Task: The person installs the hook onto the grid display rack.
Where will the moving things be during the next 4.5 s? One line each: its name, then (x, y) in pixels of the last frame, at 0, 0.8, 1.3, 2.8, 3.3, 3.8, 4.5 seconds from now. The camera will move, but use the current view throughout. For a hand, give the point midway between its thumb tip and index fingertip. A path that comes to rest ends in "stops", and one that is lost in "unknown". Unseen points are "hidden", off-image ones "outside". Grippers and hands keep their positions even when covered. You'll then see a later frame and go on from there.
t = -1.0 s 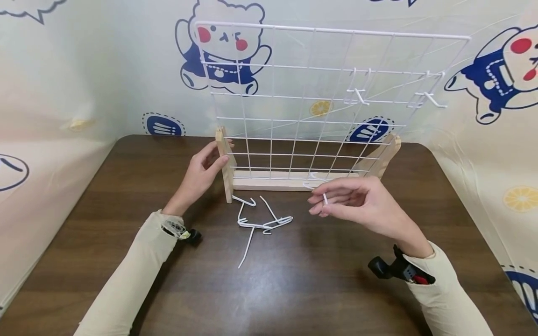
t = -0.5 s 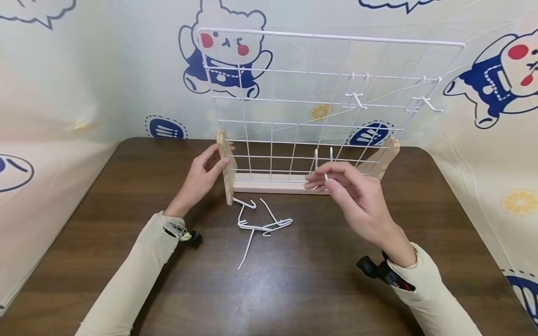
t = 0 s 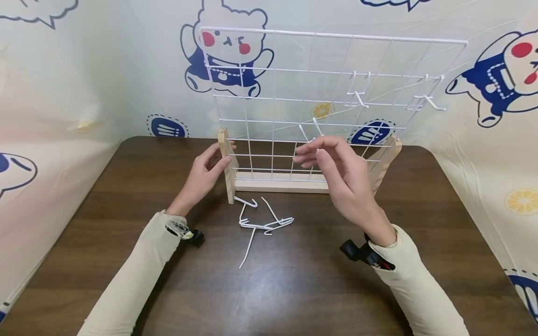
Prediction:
white wire hook: (313, 135) (309, 93) (297, 77) (299, 90) stops
right hand: (305, 151) (298, 107) (285, 90) (282, 157) (267, 182) (250, 212) (239, 256)

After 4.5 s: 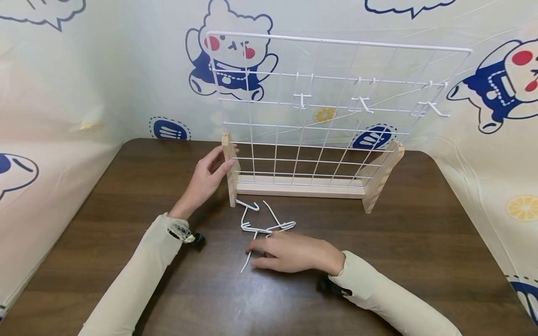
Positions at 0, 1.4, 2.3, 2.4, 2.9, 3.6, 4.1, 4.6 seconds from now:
white wire hook: (256, 234) (248, 224) (252, 242) (254, 229) (275, 165) (276, 155) (265, 136) (252, 101)
right hand: (241, 260) (253, 239) (265, 223) (269, 214) (273, 193) (272, 182) (260, 163) (241, 124)

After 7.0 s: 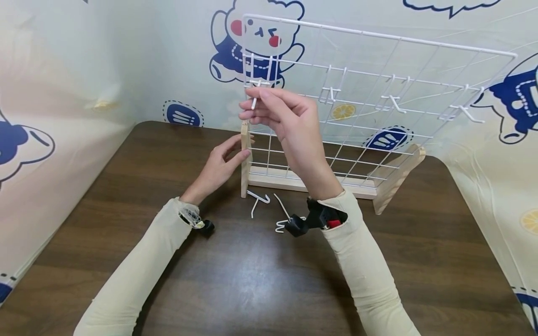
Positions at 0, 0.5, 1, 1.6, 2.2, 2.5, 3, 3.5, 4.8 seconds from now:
white wire hook: (285, 219) (285, 219) (285, 219) (285, 219) (290, 220) (289, 225) (300, 232) (302, 234) (305, 221)
right hand: (247, 92) (281, 93) (297, 143) (283, 186) (270, 203) (270, 214) (280, 214) (283, 208) (295, 197)

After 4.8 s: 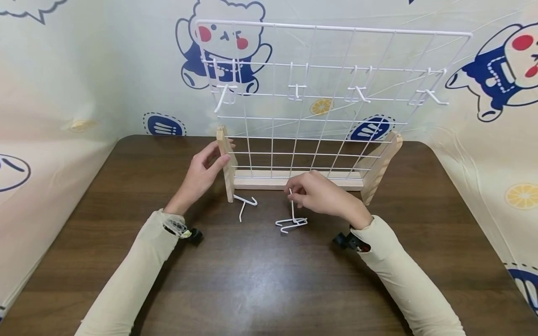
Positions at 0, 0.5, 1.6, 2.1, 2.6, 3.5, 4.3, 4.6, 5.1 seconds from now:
white wire hook: (293, 219) (296, 214) (289, 219) (286, 239) (286, 222) (312, 190) (347, 164) (363, 155) (388, 143)
right hand: (279, 196) (284, 198) (282, 204) (293, 228) (300, 220) (326, 194) (368, 172) (385, 164) (413, 155)

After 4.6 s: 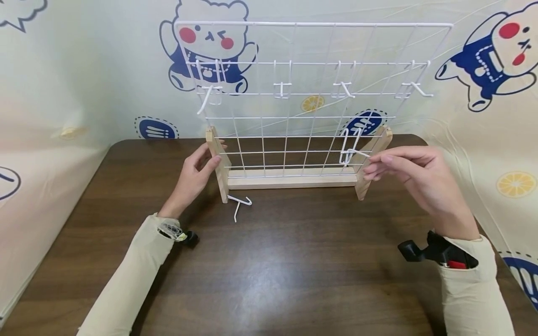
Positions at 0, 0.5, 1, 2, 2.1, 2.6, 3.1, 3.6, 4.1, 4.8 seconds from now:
white wire hook: (351, 150) (375, 137) (380, 132) (376, 135) stops
right hand: (374, 159) (400, 148) (400, 147) (385, 158) (387, 160) (383, 161) (359, 177) (314, 197) (262, 211) (223, 218)

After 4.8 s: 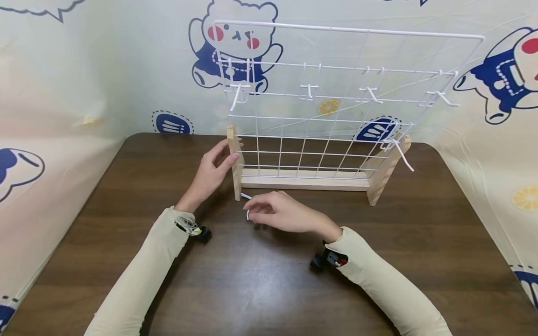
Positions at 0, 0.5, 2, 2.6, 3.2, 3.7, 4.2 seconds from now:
right hand: (238, 215) (232, 219) (240, 222) (251, 217) (260, 206) (254, 191) (257, 191)

